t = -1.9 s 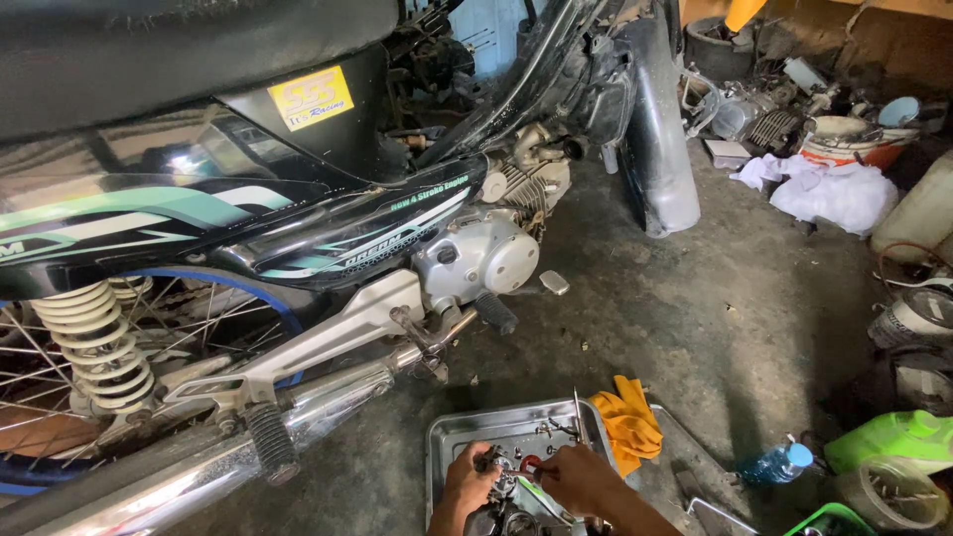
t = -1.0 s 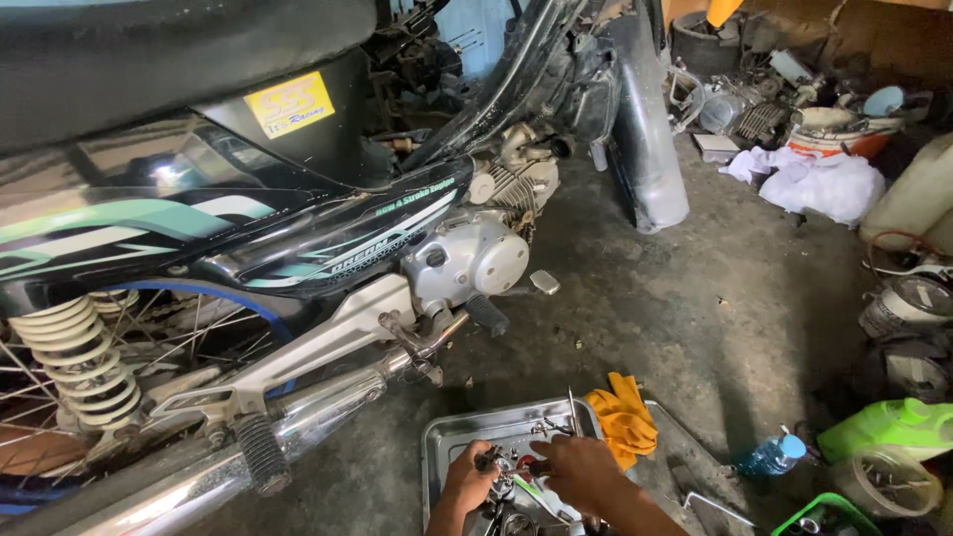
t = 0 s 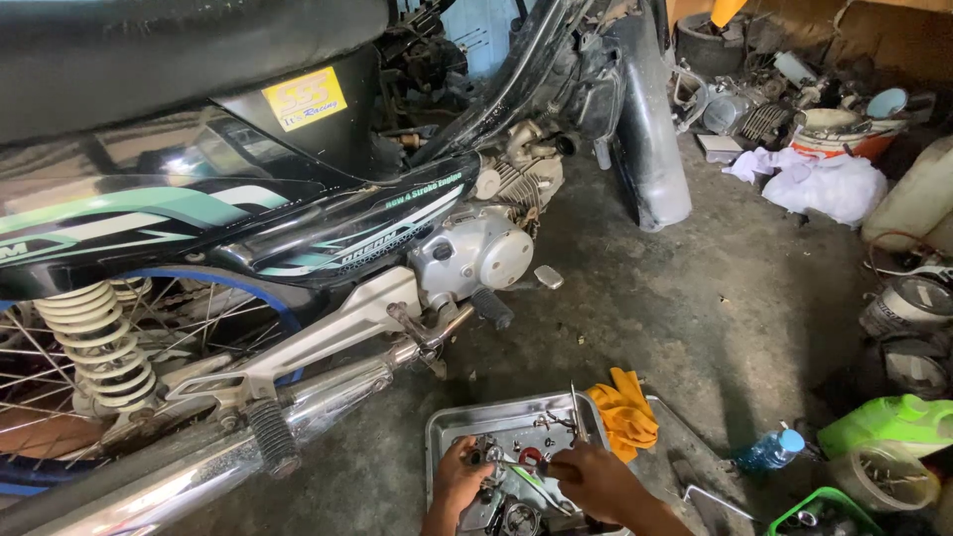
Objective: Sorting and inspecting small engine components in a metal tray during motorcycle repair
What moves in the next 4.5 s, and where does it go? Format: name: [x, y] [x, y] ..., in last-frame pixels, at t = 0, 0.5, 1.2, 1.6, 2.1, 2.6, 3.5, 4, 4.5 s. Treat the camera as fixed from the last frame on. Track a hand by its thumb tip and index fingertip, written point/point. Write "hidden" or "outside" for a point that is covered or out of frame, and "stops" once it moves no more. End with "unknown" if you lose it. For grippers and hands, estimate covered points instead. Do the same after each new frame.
left hand: [489, 469]/[475, 441] [489, 466]/[486, 441] [485, 464]/[468, 427] [491, 465]/[465, 419] [483, 464]/[463, 422] stops
right hand: [565, 483]/[556, 472] [554, 476]/[551, 476] [555, 481]/[550, 473] [555, 483]/[548, 474] [560, 487]/[553, 471] [548, 469]/[559, 483] stops

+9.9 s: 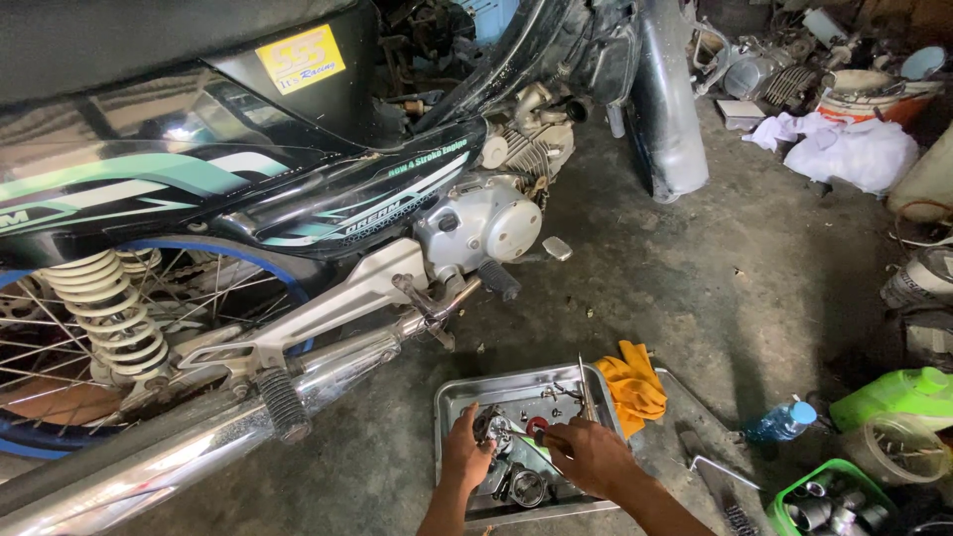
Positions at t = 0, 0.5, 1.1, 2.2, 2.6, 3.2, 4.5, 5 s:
black-handled screwdriver: [543, 439] [550, 435] [553, 435] [614, 462] stops
right hand: [553, 447]/[551, 442] [557, 447]/[556, 449] [561, 443]/[558, 443] [626, 482]/[631, 462] [612, 495]/[626, 470] [540, 454]/[542, 447] [515, 430]/[517, 434] [519, 433]/[520, 425]

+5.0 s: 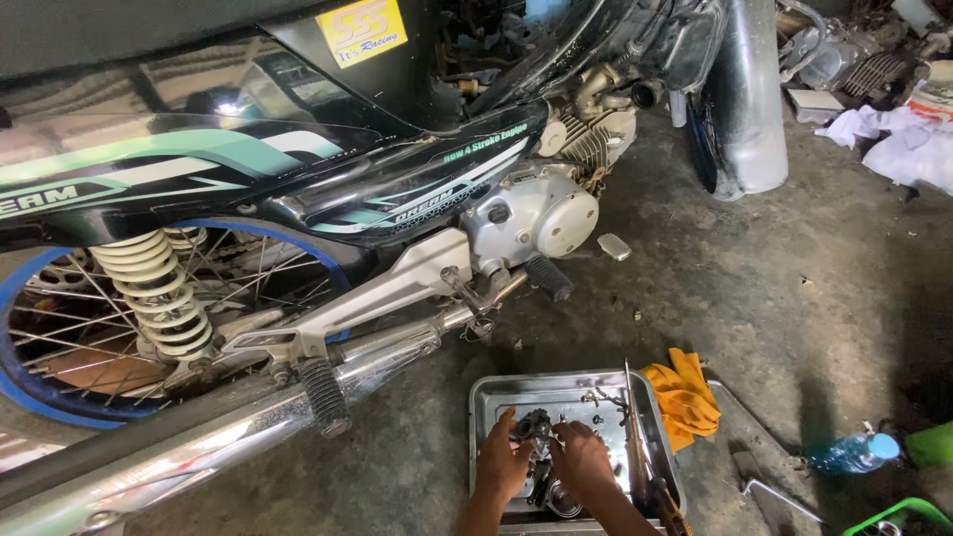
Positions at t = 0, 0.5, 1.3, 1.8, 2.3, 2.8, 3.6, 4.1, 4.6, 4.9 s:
metal carburetor body: [532, 432] [532, 432] [534, 434] [534, 433] [531, 432] [530, 431] [533, 430] [539, 438] [541, 445] [555, 445]
left hand: [530, 447]/[512, 410] [531, 448]/[513, 409] [533, 449]/[514, 411] [533, 450]/[514, 411] [527, 446]/[509, 412] [527, 446]/[508, 415] [526, 435]/[489, 408] [520, 426]/[494, 425] [518, 429]/[511, 440] [519, 432]/[511, 428]
right hand: [555, 441]/[556, 432] [554, 444]/[559, 435] [556, 444]/[559, 449] [557, 444]/[557, 446] [570, 445]/[566, 445] [615, 452]/[624, 451] [605, 451]/[604, 442] [567, 462]/[563, 427] [566, 464]/[565, 434] [579, 452]/[583, 459]

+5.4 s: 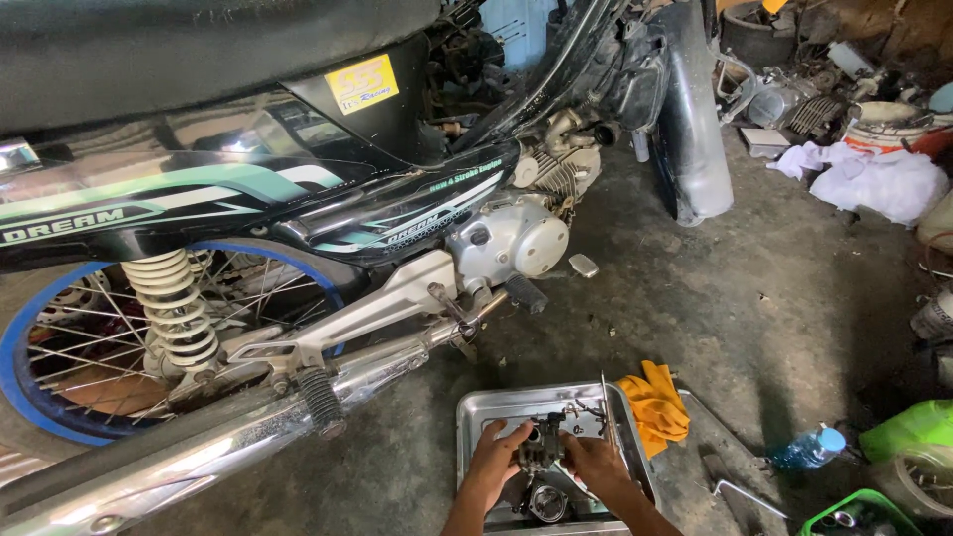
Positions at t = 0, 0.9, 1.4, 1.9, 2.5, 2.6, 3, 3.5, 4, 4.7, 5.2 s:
metal carburetor body: [541, 444] [520, 437] [524, 436] [521, 436] [527, 435] [527, 436] [521, 436] [520, 437] [520, 436] [516, 432] [513, 427]
black-handled screwdriver: hidden hidden hidden [613, 472] [579, 482] [578, 482] [575, 482] [570, 475] stops
left hand: [524, 422]/[507, 423] [509, 430]/[480, 435] [517, 428]/[483, 439] [523, 431]/[483, 438] [531, 443]/[491, 424] [530, 443]/[489, 428] [517, 434]/[482, 436] [519, 436]/[483, 438] [524, 437]/[486, 437] [524, 442]/[489, 415] [527, 435]/[482, 410]
right hand: [565, 436]/[570, 473] [595, 465]/[597, 458] [617, 485]/[631, 467] [607, 489]/[609, 474] [585, 500]/[581, 486] [584, 503]/[579, 485] [581, 503]/[578, 480] [577, 483]/[579, 480] [580, 474]/[578, 483] [567, 474]/[565, 487] [575, 471]/[569, 478]

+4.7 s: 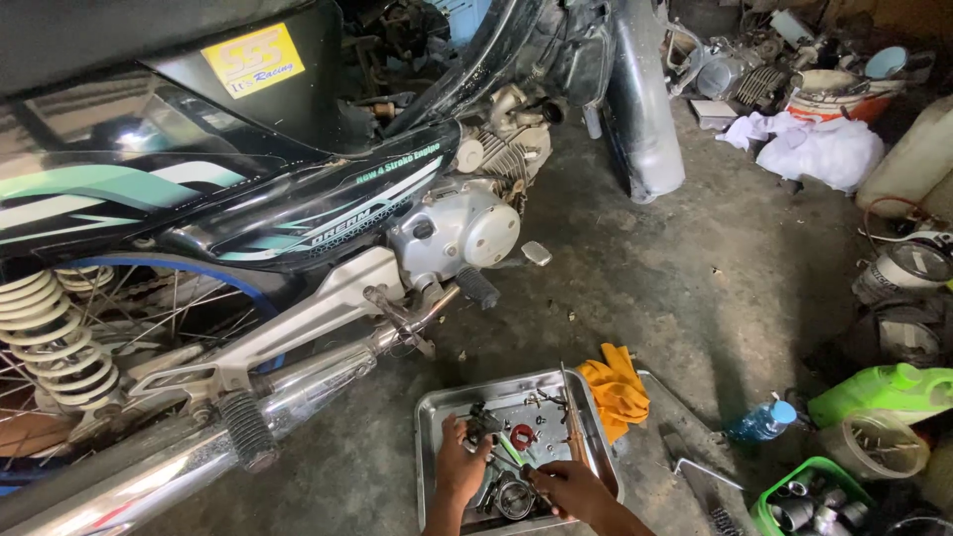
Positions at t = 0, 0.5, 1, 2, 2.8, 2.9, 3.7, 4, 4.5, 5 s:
right hand: [533, 475]/[532, 488] [542, 471]/[536, 477] [537, 472]/[532, 474] [538, 482]/[531, 472] [533, 473]/[542, 478] [534, 474]/[543, 481] [539, 485]/[531, 476] [537, 483]/[535, 477] [537, 487]/[526, 470] [540, 485]/[528, 471]

